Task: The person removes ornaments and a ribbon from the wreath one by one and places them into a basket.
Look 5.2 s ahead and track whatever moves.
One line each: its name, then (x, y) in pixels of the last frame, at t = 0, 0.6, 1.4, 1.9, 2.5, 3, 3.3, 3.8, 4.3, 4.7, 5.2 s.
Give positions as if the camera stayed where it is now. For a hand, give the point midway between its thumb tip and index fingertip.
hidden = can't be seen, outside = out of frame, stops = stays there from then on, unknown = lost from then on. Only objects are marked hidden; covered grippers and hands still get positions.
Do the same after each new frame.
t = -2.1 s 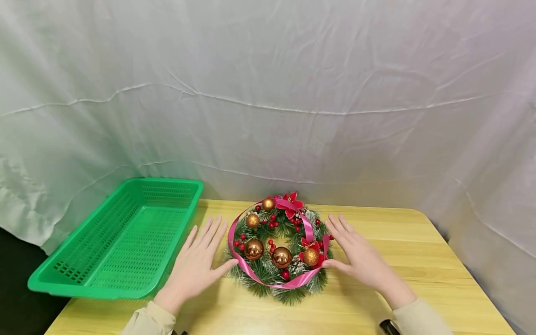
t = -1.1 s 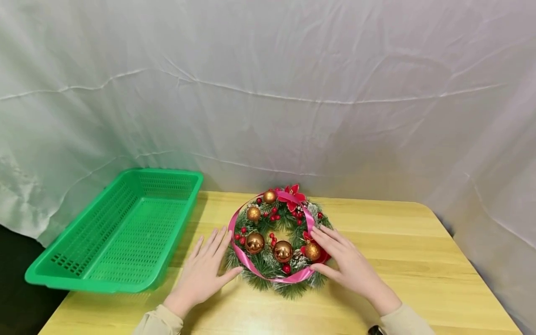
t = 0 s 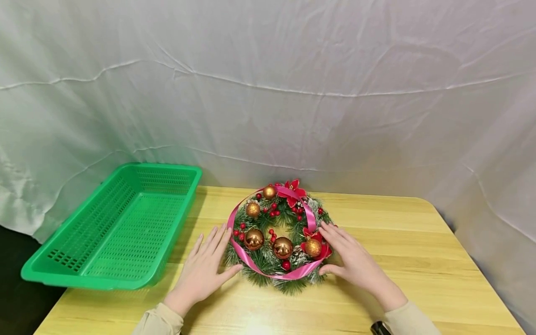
small glittery gold ball ornament: (313, 248) (313, 248) (313, 248) (313, 248) (314, 248) (315, 248) (316, 248) (316, 242) (293, 228) (253, 213) (193, 210)

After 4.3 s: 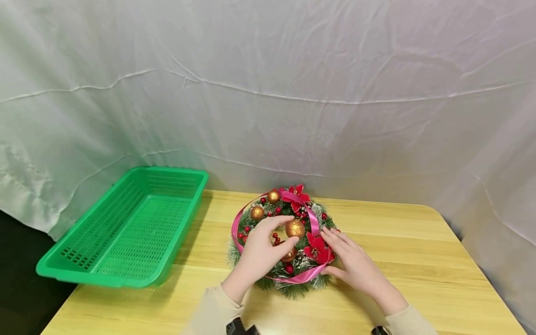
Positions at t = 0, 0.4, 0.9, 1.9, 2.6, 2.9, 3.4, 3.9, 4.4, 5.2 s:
small glittery gold ball ornament: (295, 229) (256, 213) (199, 207) (142, 231) (141, 234) (144, 274) stops
left hand: (298, 227) (259, 211) (202, 207) (145, 229) (148, 232) (146, 229) (160, 215) (235, 222) (279, 237) (293, 250)

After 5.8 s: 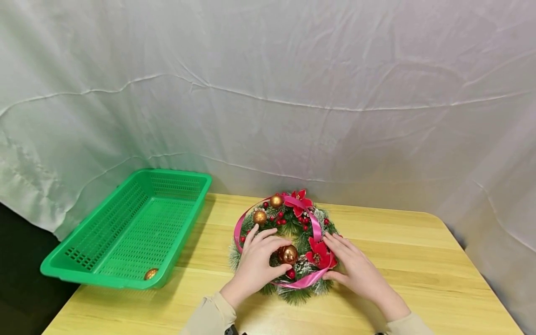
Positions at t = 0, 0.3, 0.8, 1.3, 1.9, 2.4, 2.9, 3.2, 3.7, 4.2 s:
large shiny bronze ball ornament: (288, 255) (287, 249) (278, 236) (254, 219) (232, 222) (207, 223) (177, 219) (161, 223) (147, 229) (149, 235)
left hand: (294, 254) (292, 249) (281, 235) (257, 218) (234, 220) (209, 221) (179, 217) (162, 221) (148, 226) (152, 230)

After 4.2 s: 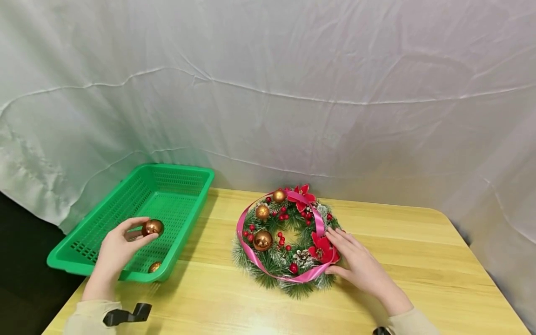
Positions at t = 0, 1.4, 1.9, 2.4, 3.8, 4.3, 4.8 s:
large shiny bronze ball ornament: (152, 229) (151, 247) stops
large shiny bronze ball ornament: (263, 241) (263, 241) (263, 241) (263, 241) (258, 232) (233, 221) (205, 220)
left hand: (155, 225) (160, 215) (213, 216) (263, 234) (264, 231) (238, 220) (210, 218)

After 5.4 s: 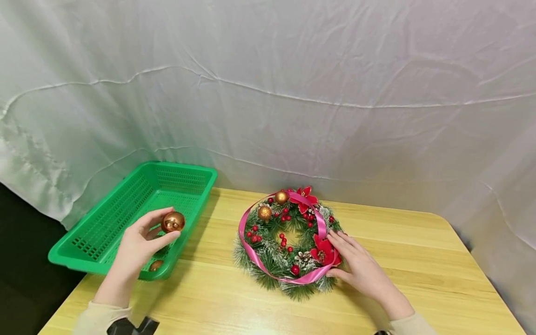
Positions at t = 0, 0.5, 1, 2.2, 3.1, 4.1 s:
large shiny bronze ball ornament: (173, 222) (145, 220) (128, 225) (137, 227) hidden (140, 214)
left hand: (178, 220) (151, 217) (132, 219) (139, 221) (155, 202) (257, 205)

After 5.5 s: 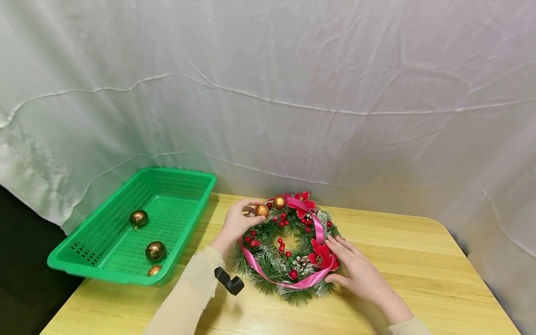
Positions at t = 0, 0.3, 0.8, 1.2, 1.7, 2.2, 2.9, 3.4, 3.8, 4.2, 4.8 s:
small glittery gold ball ornament: (262, 211) (256, 199) (226, 188) (197, 205) (160, 216) (136, 220) (131, 225) (143, 235) stops
left hand: (266, 210) (259, 198) (229, 187) (200, 201) (164, 213) (139, 217) (136, 222) (137, 222) (137, 220) (154, 201) (236, 186)

